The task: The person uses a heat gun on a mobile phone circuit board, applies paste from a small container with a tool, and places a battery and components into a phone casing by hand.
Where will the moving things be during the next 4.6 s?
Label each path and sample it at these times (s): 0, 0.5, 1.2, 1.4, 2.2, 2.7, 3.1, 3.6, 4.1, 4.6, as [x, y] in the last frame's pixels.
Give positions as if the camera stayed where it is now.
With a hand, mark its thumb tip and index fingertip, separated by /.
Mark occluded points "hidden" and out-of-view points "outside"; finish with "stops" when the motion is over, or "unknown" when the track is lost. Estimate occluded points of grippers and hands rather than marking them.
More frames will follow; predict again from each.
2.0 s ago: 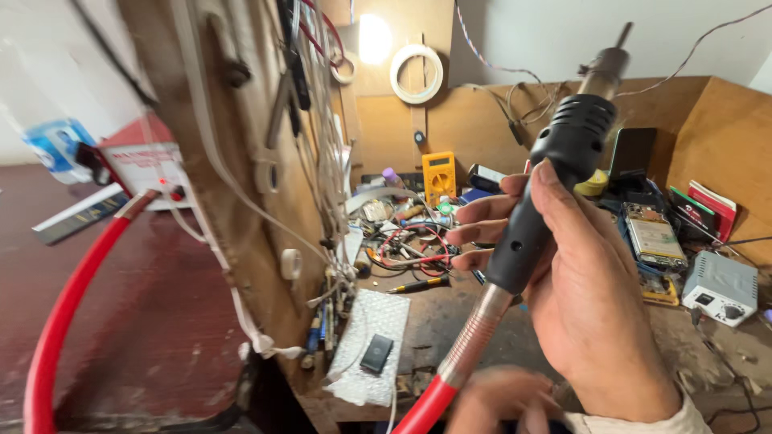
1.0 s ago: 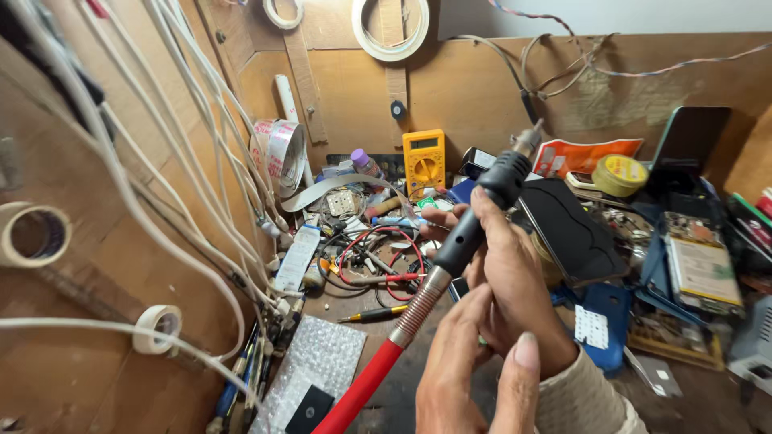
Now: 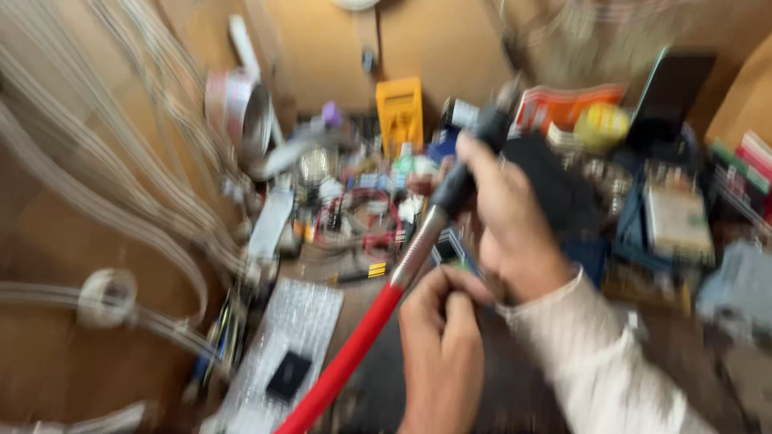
heat gun with black handle and red hose: [468, 171] [453, 271] [423, 270] [408, 261] [419, 227] [411, 214] [358, 217] [379, 233] [363, 237] [381, 227]
blue phone with exposed green circuit board: [456, 253] [456, 253] [456, 253] [456, 253] [456, 253] [456, 253] [456, 253] [449, 288] [448, 298] [457, 287]
left hand: [475, 285]/[479, 275] [460, 320]/[448, 272] [466, 268]/[438, 212] [459, 238]/[456, 230] [451, 200]/[450, 221] [463, 205]/[463, 206] [384, 188]/[387, 207] [417, 189]/[419, 224] [409, 193]/[401, 233] [429, 188]/[416, 230]
right hand: [466, 139]/[450, 163] [472, 217]/[446, 230] [431, 281]/[424, 258] [438, 278]/[438, 259] [530, 383]/[529, 354] [556, 397]/[552, 365] [550, 373]/[546, 344] [450, 304]/[476, 272] [463, 316]/[481, 257] [485, 310]/[490, 256]

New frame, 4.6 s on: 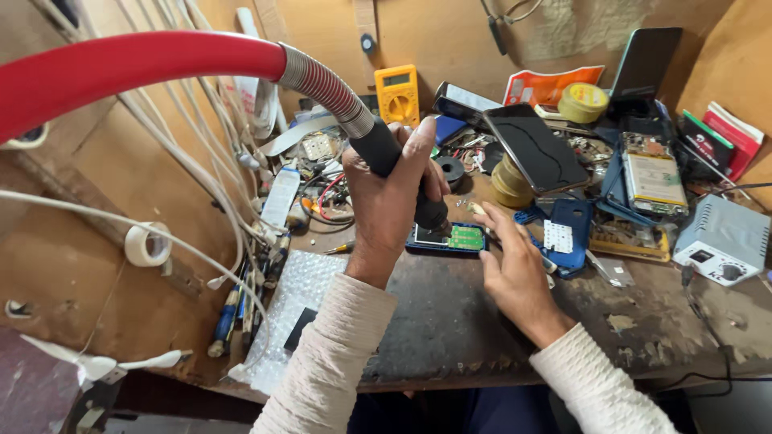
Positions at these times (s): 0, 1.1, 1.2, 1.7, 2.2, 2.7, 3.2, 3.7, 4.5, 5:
heat gun with black handle and red hose: [391, 163] [444, 146] [457, 145] [459, 142] [453, 144] [455, 144] [472, 137] [450, 139] [450, 142] [467, 141]
left hand: [431, 124]/[421, 162] [485, 116]/[474, 149] [491, 119]/[481, 153] [494, 117]/[488, 150] [490, 122]/[485, 156] [487, 118]/[481, 152] [501, 121]/[498, 153] [489, 119]/[487, 150] [485, 119]/[482, 151] [497, 120]/[496, 153]
right hand: [486, 254]/[488, 203] [531, 231]/[518, 229] [532, 231]/[518, 228] [530, 232]/[516, 231] [509, 229]/[504, 218] [518, 236]/[518, 232] [521, 234]/[522, 228] [523, 232]/[526, 226] stops

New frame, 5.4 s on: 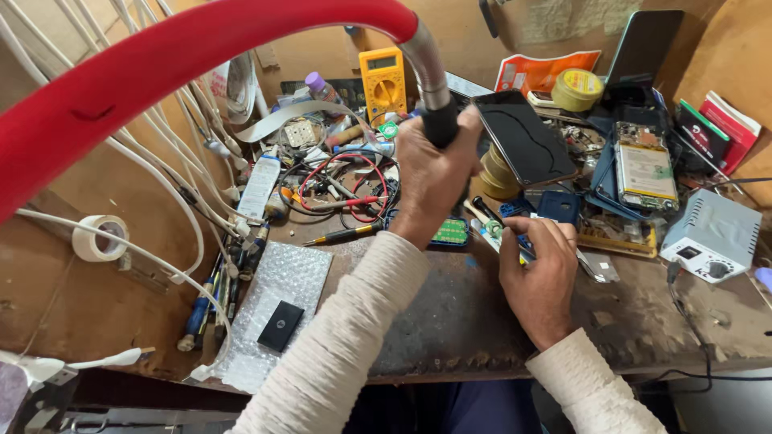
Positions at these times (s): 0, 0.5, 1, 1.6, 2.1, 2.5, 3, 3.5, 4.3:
left hand: [474, 113]/[473, 150] [473, 115]/[470, 147] [466, 114]/[461, 146] [464, 116]/[459, 149] [480, 120]/[474, 153] [487, 122]/[480, 157] [479, 123]/[473, 159] [475, 127]/[467, 164] [488, 117]/[482, 146]

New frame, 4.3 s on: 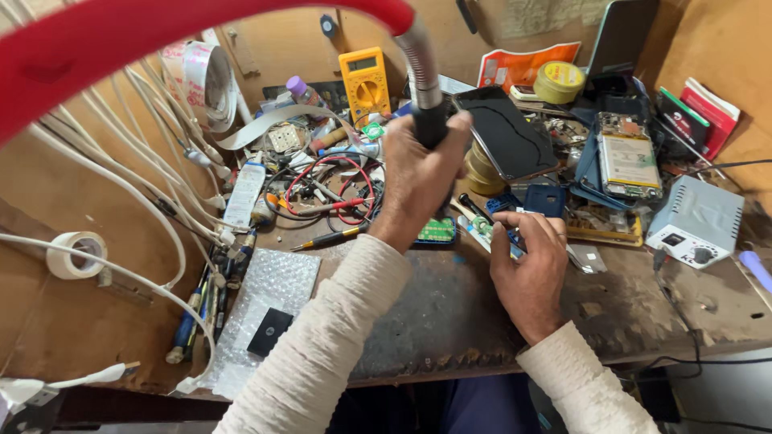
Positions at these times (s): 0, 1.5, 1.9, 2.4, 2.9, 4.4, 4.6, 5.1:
heat gun with black handle and red hose: [432, 133] [434, 131] [432, 134] [424, 133] [410, 132] [421, 135] [435, 134] [434, 136]
left hand: [465, 116]/[461, 146] [465, 114]/[461, 146] [461, 117]/[458, 144] [456, 116]/[453, 147] [447, 114]/[446, 143] [453, 117]/[450, 144] [465, 117]/[463, 146] [464, 118]/[463, 146]

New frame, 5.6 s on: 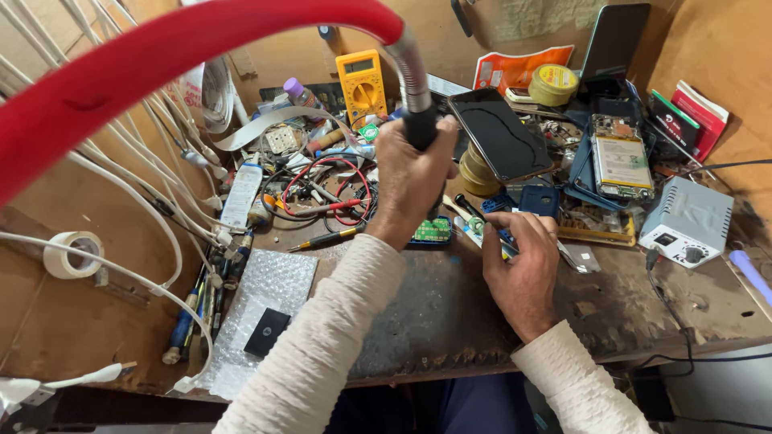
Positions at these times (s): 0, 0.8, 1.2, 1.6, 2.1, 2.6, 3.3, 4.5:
heat gun with black handle and red hose: [421, 134] [391, 128] [388, 130] [385, 133] [385, 123] [372, 119] [365, 122] [358, 117]
blue phone with exposed green circuit board: [426, 231] [415, 233] [417, 234] [407, 228] stops
round paste container with red label: [478, 165] [478, 165] [478, 165] [478, 165] [478, 184] [435, 124] [432, 119] [435, 161]
round paste container with blue and orange label: [478, 183] [478, 183] [478, 183] [478, 183] [478, 183] [478, 183] [405, 144] [425, 153]
left hand: [452, 117]/[449, 144] [422, 110]/[424, 148] [421, 112]/[421, 145] [417, 109]/[419, 145] [417, 103]/[415, 138] [403, 99]/[406, 131] [394, 102]/[398, 136] [386, 92]/[393, 127]
right hand: [486, 225]/[491, 221] [434, 251]/[438, 209] [446, 252]/[442, 206] [454, 239]/[458, 204] [474, 208]/[506, 166] [439, 155]/[468, 107] [433, 151]/[458, 100] [443, 175]/[442, 127]

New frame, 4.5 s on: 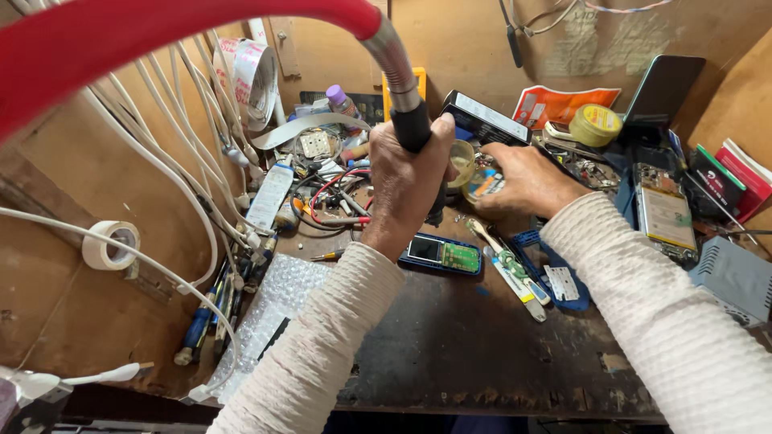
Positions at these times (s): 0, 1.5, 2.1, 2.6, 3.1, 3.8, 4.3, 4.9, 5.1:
heat gun with black handle and red hose: [414, 135] [371, 117] [374, 120] [397, 128] [415, 138] [412, 141] [410, 138] [388, 155] [392, 157]
black smartphone: [583, 193] [583, 193] [583, 193] [583, 193] [583, 193] [546, 182] [553, 169] [578, 192] [578, 192]
round paste container with blue and orange label: [485, 184] [450, 159] [457, 167] stops
left hand: [448, 114]/[448, 150] [411, 79]/[406, 117] [414, 75]/[411, 113] [441, 88]/[436, 127] [458, 105]/[443, 144] [458, 105]/[444, 147] [456, 105]/[437, 149] [435, 120]/[422, 155] [440, 126]/[427, 164]
right hand: [480, 202]/[484, 153] [448, 174]/[453, 135] [492, 172]/[507, 132] [500, 194]/[517, 174] [501, 256]/[518, 246] [542, 204]/[573, 174] [540, 200]/[573, 173] [454, 280]/[452, 223] [463, 273]/[454, 216]

